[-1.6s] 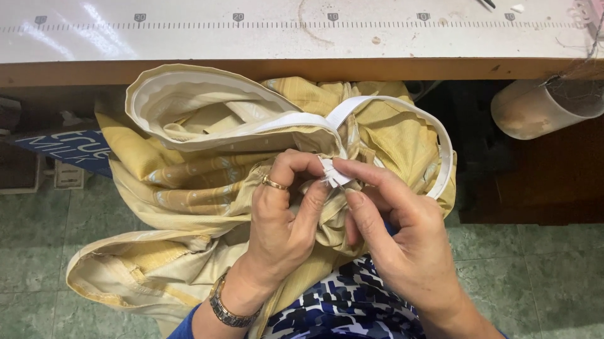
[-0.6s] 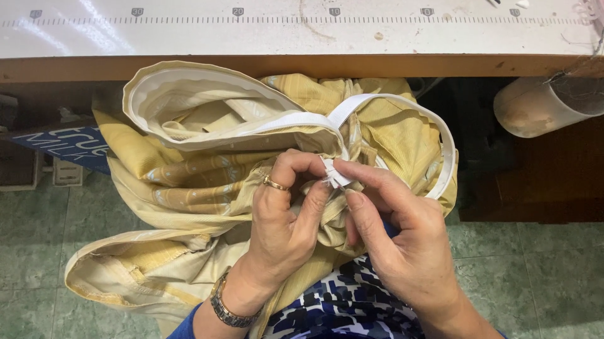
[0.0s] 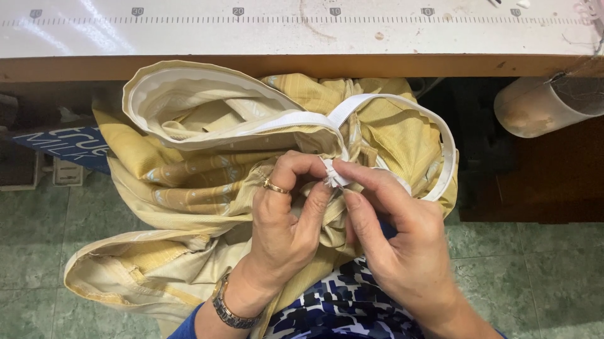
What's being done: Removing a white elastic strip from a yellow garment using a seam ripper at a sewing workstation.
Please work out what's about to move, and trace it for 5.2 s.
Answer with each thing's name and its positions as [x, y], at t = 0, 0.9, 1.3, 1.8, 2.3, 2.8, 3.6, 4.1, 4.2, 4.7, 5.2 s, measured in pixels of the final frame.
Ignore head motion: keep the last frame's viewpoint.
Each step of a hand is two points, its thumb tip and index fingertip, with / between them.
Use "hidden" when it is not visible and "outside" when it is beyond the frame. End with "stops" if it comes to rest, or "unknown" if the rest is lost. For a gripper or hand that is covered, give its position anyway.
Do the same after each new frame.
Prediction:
blue-handled seam ripper: [372, 213] hidden hidden [387, 201] [373, 209] [376, 206] [376, 201] [375, 198] [375, 198] [370, 194] [371, 193]
left hand: [324, 183]/[323, 174] [341, 191]/[336, 183] [327, 181]/[323, 171] [323, 181]/[320, 173] [319, 188]/[315, 180] [321, 178]/[317, 170] [320, 178]/[319, 172] stops
right hand: [350, 198]/[337, 164] [352, 183]/[344, 172] [374, 183]/[354, 165] [356, 193]/[355, 176] [356, 195]/[340, 173] [352, 193]/[338, 176] [353, 190]/[336, 181] [348, 191]/[337, 186] stops

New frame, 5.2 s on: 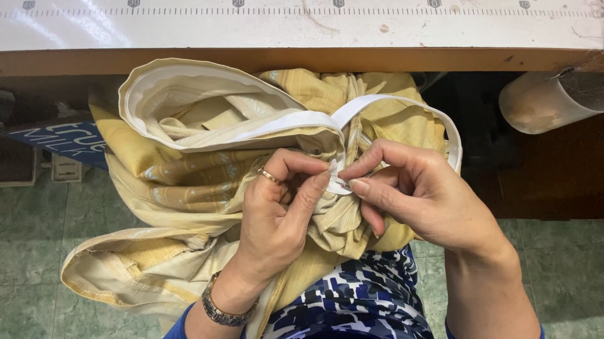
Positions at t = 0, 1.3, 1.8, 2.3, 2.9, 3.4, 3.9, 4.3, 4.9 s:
left hand: [323, 177]/[325, 171] [324, 175]/[324, 162] [319, 176]/[309, 161] [319, 175]/[307, 169] [320, 176]/[304, 174] [321, 177]/[310, 174] [321, 180]/[305, 179] [320, 178]/[305, 180] [324, 176]/[326, 158]

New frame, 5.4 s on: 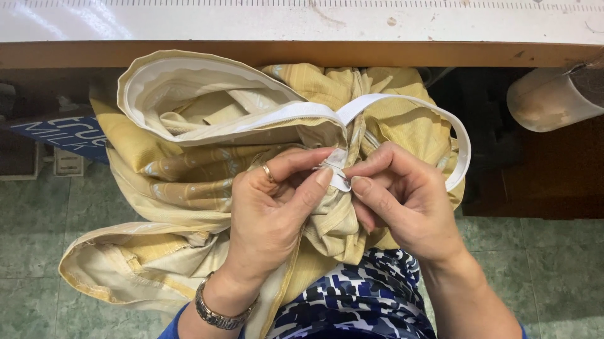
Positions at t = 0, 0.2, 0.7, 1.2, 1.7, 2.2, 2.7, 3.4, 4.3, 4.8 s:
left hand: [329, 175]/[335, 156] [330, 176]/[334, 154] [340, 189]/[345, 169] [329, 177]/[332, 155] [330, 179]/[335, 157] [332, 179]/[339, 158] [329, 177]/[334, 156] [329, 174]/[335, 155] [328, 174]/[334, 155] [323, 173]/[333, 154]
right hand: [356, 184]/[350, 181] [358, 182]/[351, 182] [352, 180]/[359, 190] [360, 185]/[349, 179] [359, 188]/[349, 179] [354, 182]/[352, 181] [360, 185]/[346, 180] stops

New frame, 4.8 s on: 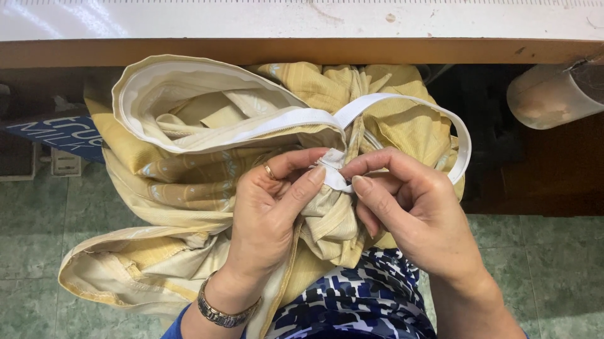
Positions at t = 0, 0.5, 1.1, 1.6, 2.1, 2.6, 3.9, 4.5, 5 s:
yellow garment: [256, 167] [257, 165] [264, 172] stops
white elastic strip: [347, 111] [348, 110] [354, 109] stops
blue-handled seam ripper: [377, 196] [381, 198] [397, 189] [397, 174] [386, 162] [393, 171] stops
left hand: [322, 173]/[332, 153] [327, 175]/[336, 157] [350, 195]/[339, 151] [339, 184]/[339, 172] [345, 178]/[335, 174] [341, 185]/[336, 189] [351, 180]/[340, 184] [349, 180]/[339, 167] [337, 178]/[341, 169]
right hand: [355, 183]/[344, 179] [355, 186]/[346, 181] [362, 181]/[366, 180] [363, 173]/[367, 177] [358, 165]/[366, 174] [363, 170]/[370, 185] [359, 166]/[364, 176] stops

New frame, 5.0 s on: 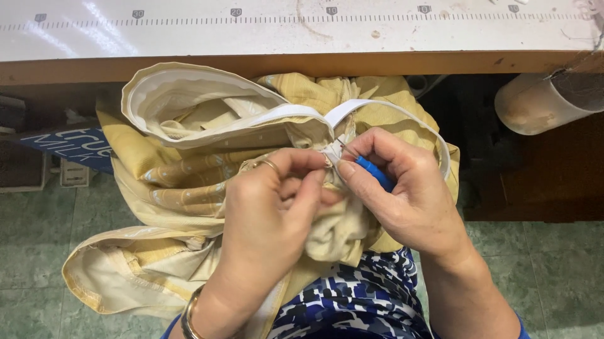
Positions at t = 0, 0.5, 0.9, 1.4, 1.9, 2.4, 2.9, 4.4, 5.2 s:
blue-handled seam ripper: [370, 168] [371, 165] [371, 164] [373, 177] [374, 189] [372, 187] [368, 187] stops
left hand: [322, 175]/[326, 168] [334, 173]/[332, 176] [333, 177]/[327, 168] [323, 159]/[325, 172] [325, 159]/[328, 169] [324, 161]/[324, 170] [322, 162]/[324, 172] stops
right hand: [342, 165]/[347, 174] [345, 166]/[353, 176] [344, 164]/[351, 173] [371, 170]/[353, 156] [345, 173]/[336, 145] [343, 173]/[332, 145] [341, 174]/[327, 149] stops

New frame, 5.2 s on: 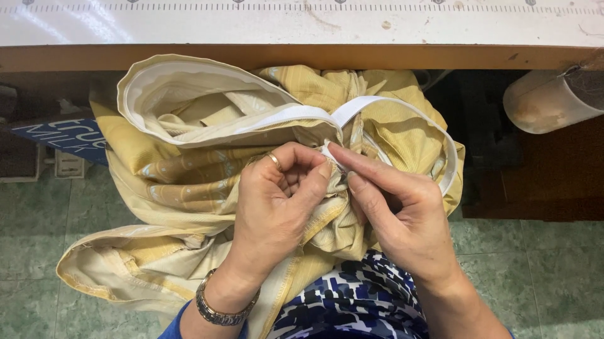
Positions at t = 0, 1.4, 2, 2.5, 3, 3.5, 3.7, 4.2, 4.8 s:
blue-handled seam ripper: [377, 193] [371, 192] [372, 192] [373, 193] [372, 193] [365, 195] [367, 196] [370, 198] [383, 185]
left hand: [329, 167]/[330, 173] [326, 164]/[328, 178] [328, 168]/[327, 185] [328, 166]/[327, 182] [328, 168]/[325, 182] [325, 169]/[326, 183] [339, 181]/[335, 195] [324, 169]/[323, 183] [331, 176]/[325, 186]
right hand: [350, 177]/[331, 148] [347, 178]/[331, 153] [346, 177]/[330, 151] [347, 178]/[331, 152] [345, 180]/[332, 155] [343, 182]/[334, 158] [351, 175]/[340, 163] [346, 180]/[338, 139] [346, 171]/[351, 170]

